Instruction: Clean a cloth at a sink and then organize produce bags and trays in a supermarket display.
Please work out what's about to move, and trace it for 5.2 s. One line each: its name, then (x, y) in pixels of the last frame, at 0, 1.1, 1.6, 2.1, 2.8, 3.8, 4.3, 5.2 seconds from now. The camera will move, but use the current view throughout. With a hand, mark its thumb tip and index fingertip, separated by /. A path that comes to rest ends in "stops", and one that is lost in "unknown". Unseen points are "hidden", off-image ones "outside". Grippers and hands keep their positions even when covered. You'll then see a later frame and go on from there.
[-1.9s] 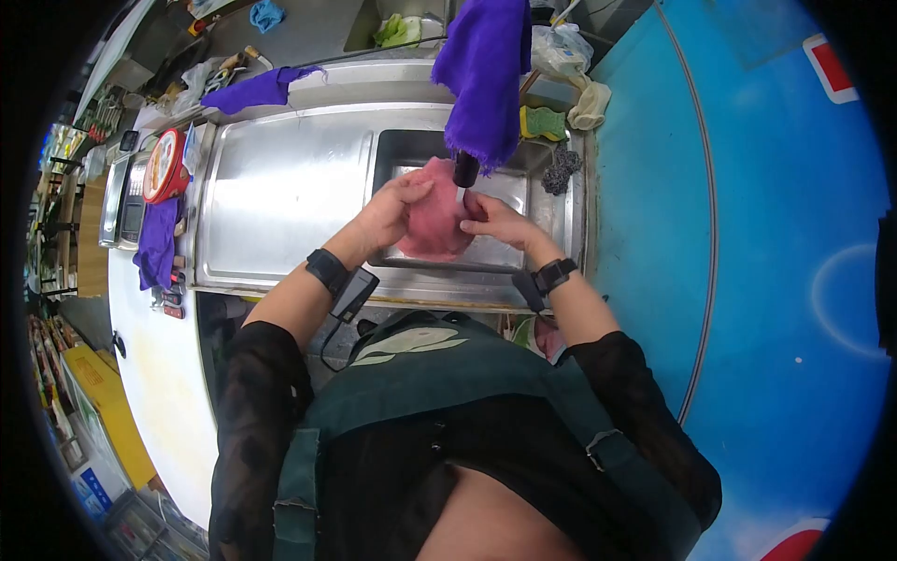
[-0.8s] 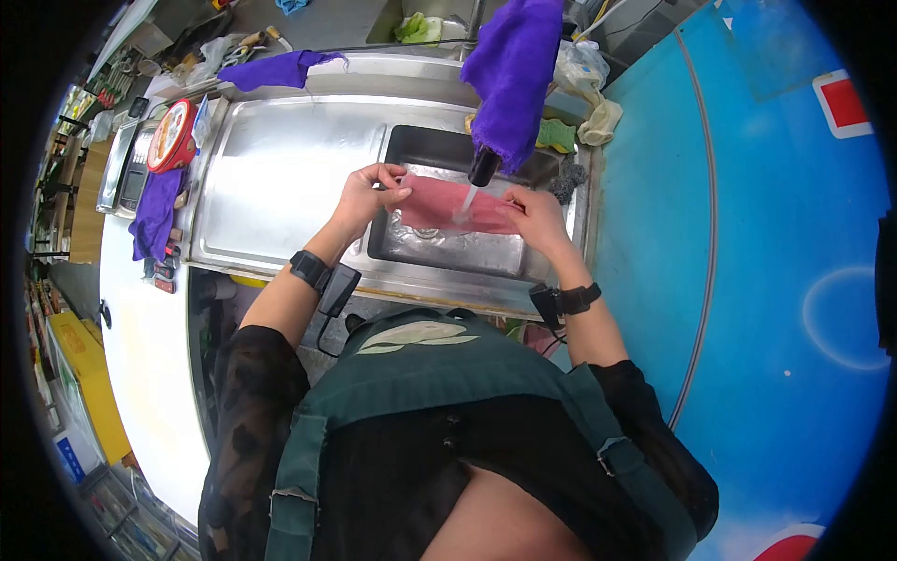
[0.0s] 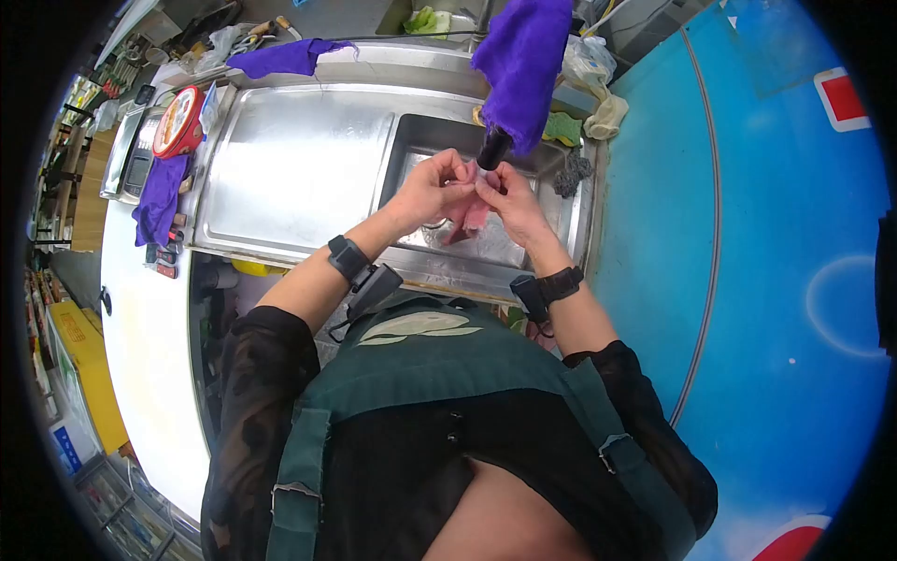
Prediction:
pink cloth: (468, 208) (481, 205) (468, 200) (462, 190) (463, 189) (441, 185) (422, 188) (391, 192)
left hand: (471, 190)/(462, 183) (469, 175)/(477, 178) (485, 181)/(487, 166) (468, 170)/(474, 175) (477, 171)/(472, 169) (451, 137)/(456, 163) (466, 140)/(463, 163) (397, 181)/(397, 188)
right hand: (476, 182)/(481, 176) (509, 180)/(478, 182) (453, 212)/(458, 196) (500, 162)/(502, 151) (530, 90)/(530, 78) (443, 182)/(425, 193) (431, 196)/(440, 203) (395, 236)/(404, 200)

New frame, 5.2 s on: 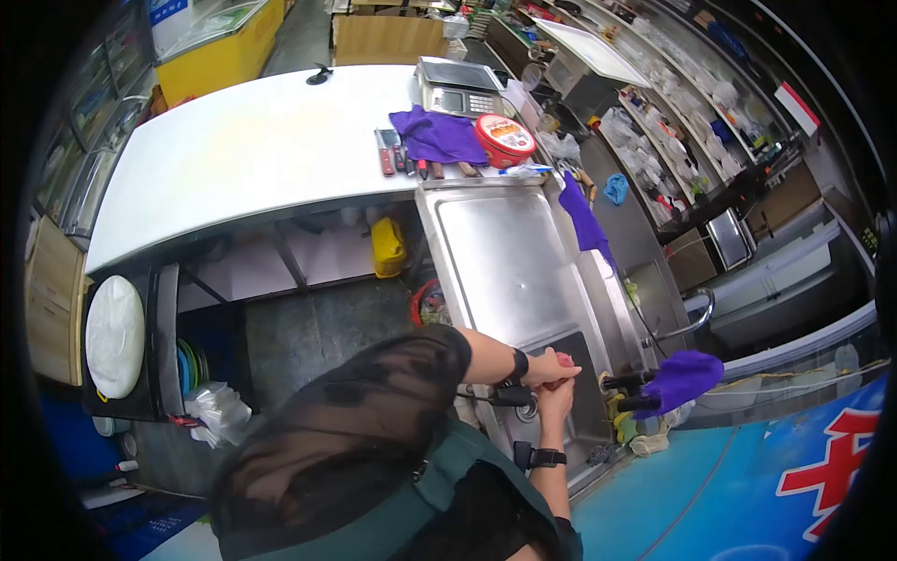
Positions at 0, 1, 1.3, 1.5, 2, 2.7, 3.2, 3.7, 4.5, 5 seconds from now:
pink cloth: (563, 363) (148, 377) (115, 456) (100, 487) hidden hidden hidden hidden (84, 134) (122, 94)
left hand: (575, 364)/(563, 364) (162, 395)/(146, 373) (114, 456)/(112, 455) unknown
right hand: (537, 381)/(560, 374) (126, 355)/(133, 365) (96, 451)/(100, 450) (99, 473)/(97, 468) unknown

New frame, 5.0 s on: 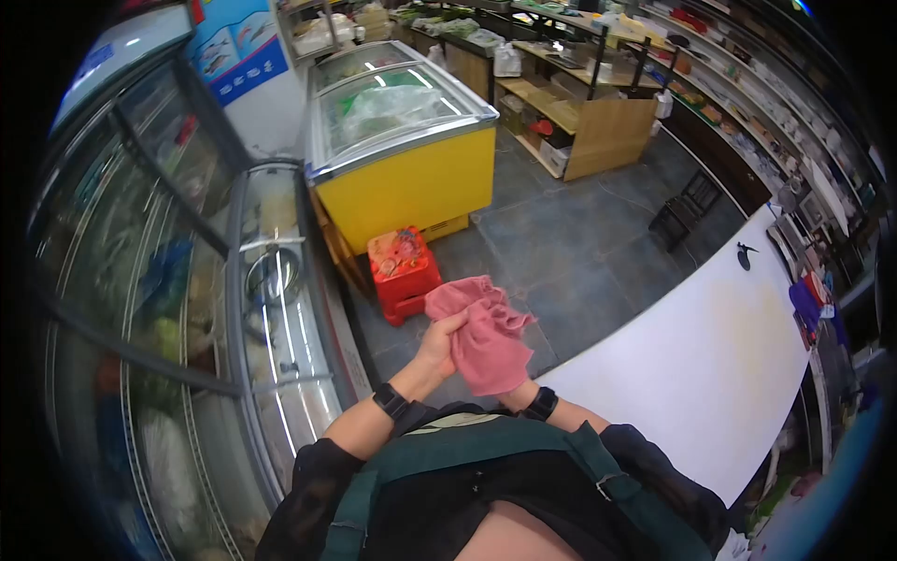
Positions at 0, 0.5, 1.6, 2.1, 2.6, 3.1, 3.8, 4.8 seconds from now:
pink cloth: (485, 332) (467, 200) (591, 103) (571, 23) (509, 14) outside outside outside
black phone stand: (746, 255) (746, 255) (743, 248) (663, 57) hidden hidden hidden outside
left hand: (466, 309)/(479, 301) (446, 173)/(460, 174) (587, 95)/(585, 96) (572, 20)/(574, 21) (533, 8)/(538, 8) outside outside outside
right hand: (459, 341)/(461, 318) (516, 230)/(510, 232) (749, 238)/(748, 241) (666, 46)/(665, 44) (586, 10)/(583, 8) outside outside outside

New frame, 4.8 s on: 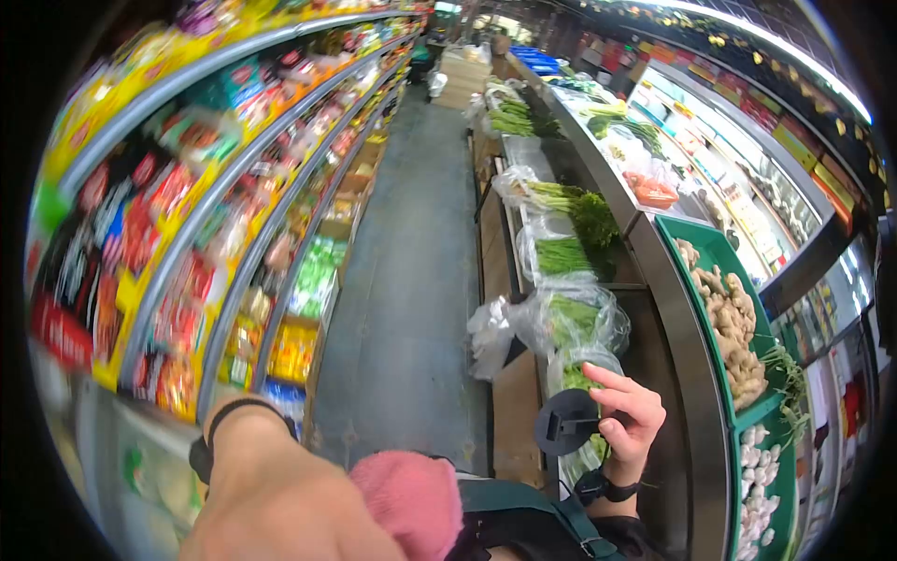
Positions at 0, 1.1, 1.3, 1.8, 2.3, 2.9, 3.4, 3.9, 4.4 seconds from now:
pink cloth: (406, 501) (401, 98) (434, 81) (441, 67) (441, 51) (442, 48) (443, 42) (446, 42) (452, 42)
black phone stand: (568, 421) (454, 100) (456, 89) (441, 65) (446, 56) (442, 53) (450, 51) stops
left hand: outside (396, 106)/(396, 104) (439, 90)/(440, 88) (437, 71)/(428, 67) (445, 57)/(443, 56) (441, 53)/(441, 52) (441, 44)/(441, 44) (443, 44)/(443, 44) (450, 45)/(450, 46)
right hand: (598, 421)/(595, 391) (462, 89)/(459, 88) (464, 81)/(463, 80) (443, 62)/(441, 62) (451, 54)/(452, 54) (445, 52)/(445, 52) (455, 50)/(457, 52) stops

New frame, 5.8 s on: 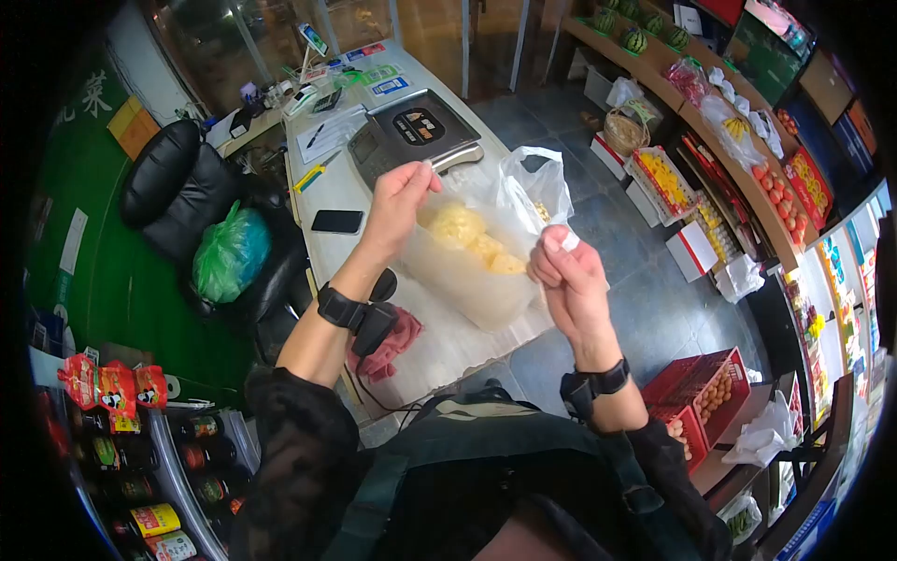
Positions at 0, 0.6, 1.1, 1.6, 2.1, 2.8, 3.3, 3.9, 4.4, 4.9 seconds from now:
plastic bag of round yellow food: (469, 261) (447, 335) (435, 350) (440, 345) (444, 341) (445, 337) (444, 338) (438, 336) stops
left hand: (428, 166)/(437, 190) (336, 273)/(362, 294) (450, 356)/(447, 325) (451, 304)/(461, 312) (446, 335)/(448, 331) (426, 344)/(421, 342) (455, 315)/(458, 325) (467, 320)/(459, 311) (463, 333)/(456, 328) (451, 322)/(448, 321)
right hand: (549, 246)/(540, 251) (524, 212)/(535, 269) (470, 321)/(486, 315) (464, 307)/(470, 297) (447, 294)/(443, 295) (478, 295)/(488, 291) (484, 300)/(498, 297) (458, 303)/(465, 293) (467, 314)/(464, 310) (464, 315)/(458, 310)

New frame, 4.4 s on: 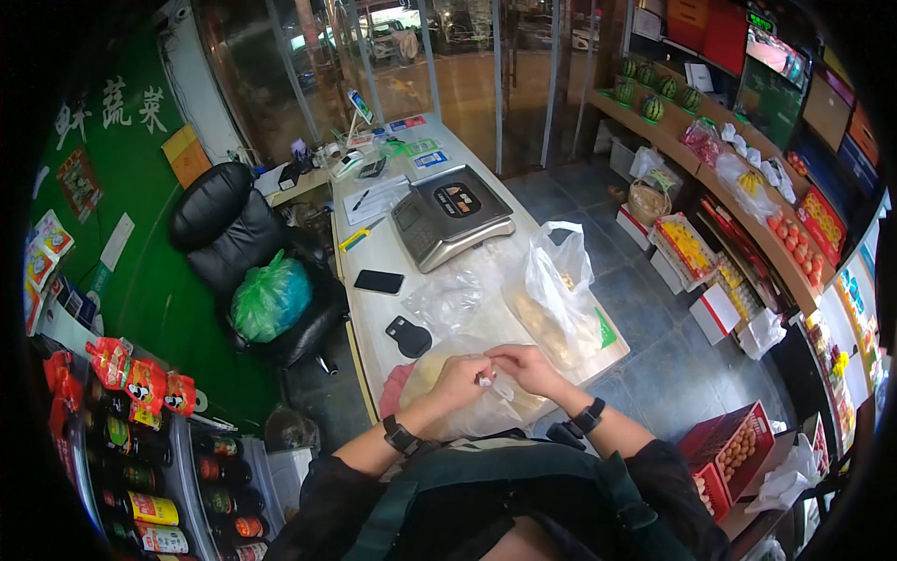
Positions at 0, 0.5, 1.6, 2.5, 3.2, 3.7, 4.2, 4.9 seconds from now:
plastic bag of round yellow food: (471, 390) (467, 394) (500, 387) stops
white plastic bag of beige food pieces: (552, 297) (552, 297) (573, 298) (621, 303) (591, 314) (586, 321) (563, 329) (559, 332)
left hand: (492, 382)/(486, 377) (482, 371)/(479, 369) (570, 269)/(566, 256) (563, 254)/(580, 260) (573, 275)/(586, 290) (583, 309)/(585, 302) (518, 335)/(518, 329) (544, 320)/(554, 309)
right hand: (496, 364)/(494, 361) (493, 368)/(488, 363) (581, 326)/(584, 315) (634, 296)/(641, 288) (603, 299)/(606, 290) (596, 275)/(579, 277) (604, 315)/(607, 325) (566, 335)/(571, 310)

